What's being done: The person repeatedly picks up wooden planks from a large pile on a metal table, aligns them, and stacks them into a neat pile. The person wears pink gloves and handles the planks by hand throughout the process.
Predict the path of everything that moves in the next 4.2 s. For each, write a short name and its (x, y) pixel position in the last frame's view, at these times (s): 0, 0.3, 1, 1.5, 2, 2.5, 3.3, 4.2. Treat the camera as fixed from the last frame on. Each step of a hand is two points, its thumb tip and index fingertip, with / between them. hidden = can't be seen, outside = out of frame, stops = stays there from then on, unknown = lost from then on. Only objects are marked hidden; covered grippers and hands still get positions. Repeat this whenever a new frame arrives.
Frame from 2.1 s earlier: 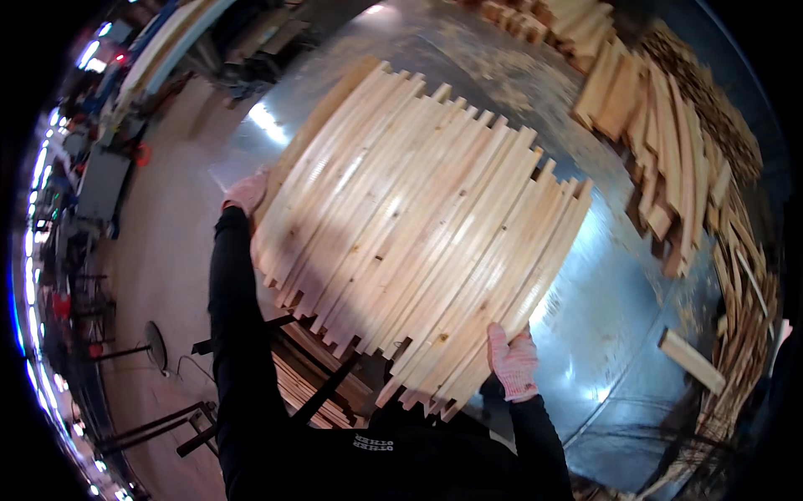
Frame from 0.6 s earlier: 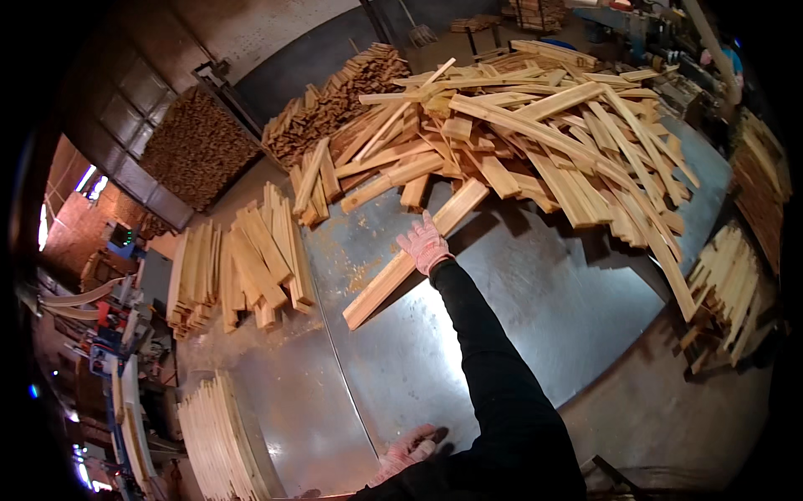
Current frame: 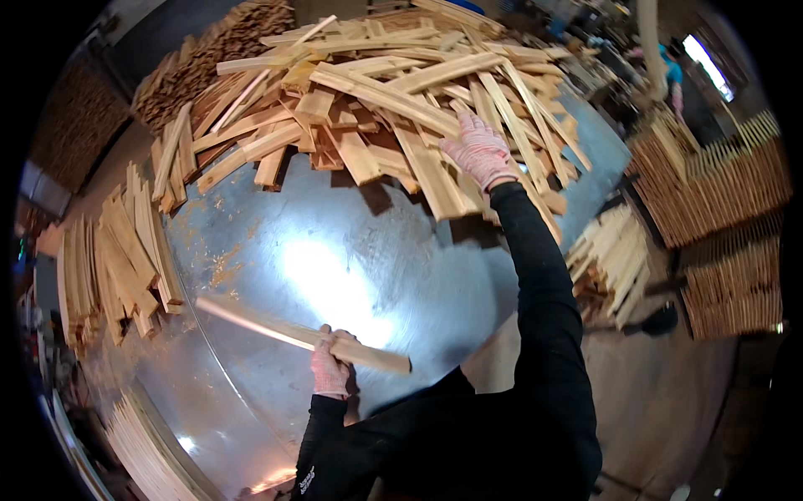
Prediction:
wooden plank: (301, 334) (351, 299) (338, 333) (346, 319) (421, 265) (416, 279) (356, 340) hidden
wooden plank: (395, 100) (369, 115) (349, 303) (354, 305) (421, 265) (416, 279) (359, 331) hidden
wooden plank: hidden hidden hidden (408, 159) (447, 255) (478, 270) (362, 316) hidden
long wooden plank: hidden hidden (518, 217) (518, 217) (518, 217) (509, 152) hidden hidden
left hand: (321, 335)/(327, 327) (361, 311)/(365, 312) (344, 341)/(345, 342) (360, 314)/(362, 311) (458, 297)/(449, 292) (463, 309)/(454, 301) (383, 334)/(390, 323) (361, 356)/(358, 360)
right hand: (435, 147)/(453, 113) (426, 164)/(433, 129) (355, 320)/(363, 315) (425, 205)/(438, 177) (493, 319)/(498, 292) (541, 225)/(549, 192) (415, 338)/(400, 308) (460, 368)/(448, 328)

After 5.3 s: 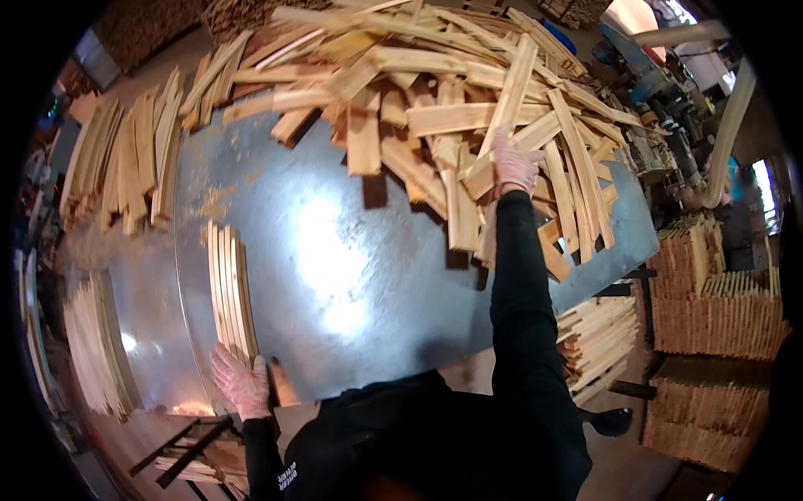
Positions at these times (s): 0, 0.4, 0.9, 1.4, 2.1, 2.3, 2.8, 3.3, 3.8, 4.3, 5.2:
row of aligned planks: (232, 301) (234, 337) (234, 337) (234, 337) (234, 337) (234, 337) (234, 337) (250, 332) (261, 331) (222, 329) (222, 329)
wooden plank: (509, 100) (509, 192) (424, 217) (406, 245) (279, 266) (262, 300) (281, 318) hidden hidden hidden hidden
wooden plank: hidden (497, 97) (483, 97) (436, 269) (308, 292) (272, 285) (269, 317) hidden hidden hidden hidden
wooden plank: hidden hidden hidden hidden (526, 148) (548, 175) (282, 255) hidden hidden hidden hidden
pale wooden plank: hidden hidden hidden hidden hidden hidden hidden hidden (288, 401) (88, 365) (165, 363)
reddish wooden plank: hidden hidden hidden hidden hidden hidden hidden hidden hidden (192, 109) (279, 285)
left hand: (262, 356)/(221, 341) (452, 225)/(433, 197) (435, 231)/(427, 226) (417, 263)/(407, 257) (307, 284)/(289, 277) (283, 301)/(260, 300) (278, 311)/(270, 318) (229, 377)/(226, 374) (267, 479)/(282, 453) (142, 402)/(136, 402) (278, 307)/(296, 292)
right hand: (500, 137)/(550, 160) (491, 210)/(497, 190) (493, 153)/(506, 131) (509, 189)/(542, 167) (560, 217)/(578, 192) (539, 257)/(544, 222) (284, 302)/(305, 285) (267, 338)/(275, 319) (219, 251)/(221, 222) (224, 197)/(204, 166) (282, 198)/(273, 157)

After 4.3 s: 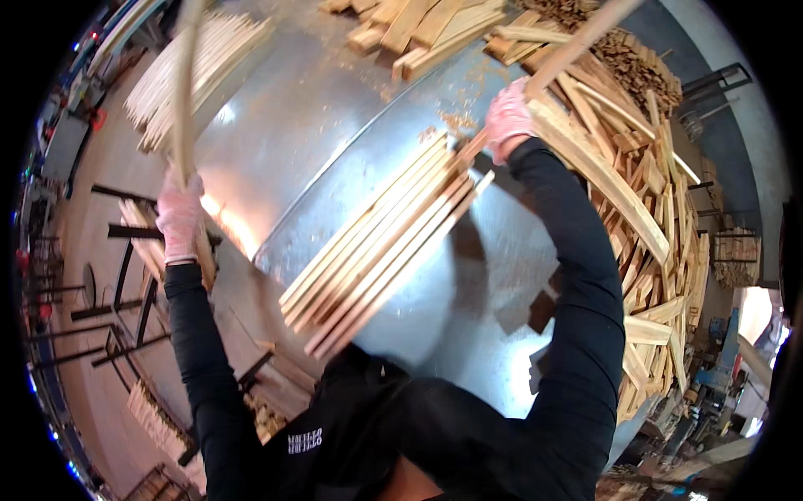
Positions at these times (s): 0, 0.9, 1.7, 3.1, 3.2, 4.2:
row of aligned planks: (383, 244) (383, 244) (383, 244) (377, 227) (383, 229) (378, 238)
pale wooden plank: (186, 88) (253, 172) stops
reddish wooden plank: (552, 69) (464, 265) (492, 246) (434, 226) (441, 233) hidden
wooden plank: hidden (560, 145) (459, 265) hidden hidden hidden
broad wooden plank: hidden hidden (503, 194) (503, 194) (503, 194) (556, 65)
left hand: (198, 183)/(190, 173) (450, 282)/(463, 281) (437, 309)/(423, 285) (359, 250)/(330, 210) (363, 253)/(334, 209) (254, 246)/(245, 229)
right hand: (489, 148)/(501, 107) (532, 215)/(564, 188) (451, 293)/(484, 285) (413, 253)/(437, 250) (421, 252)/(446, 249) (567, 157)/(590, 135)

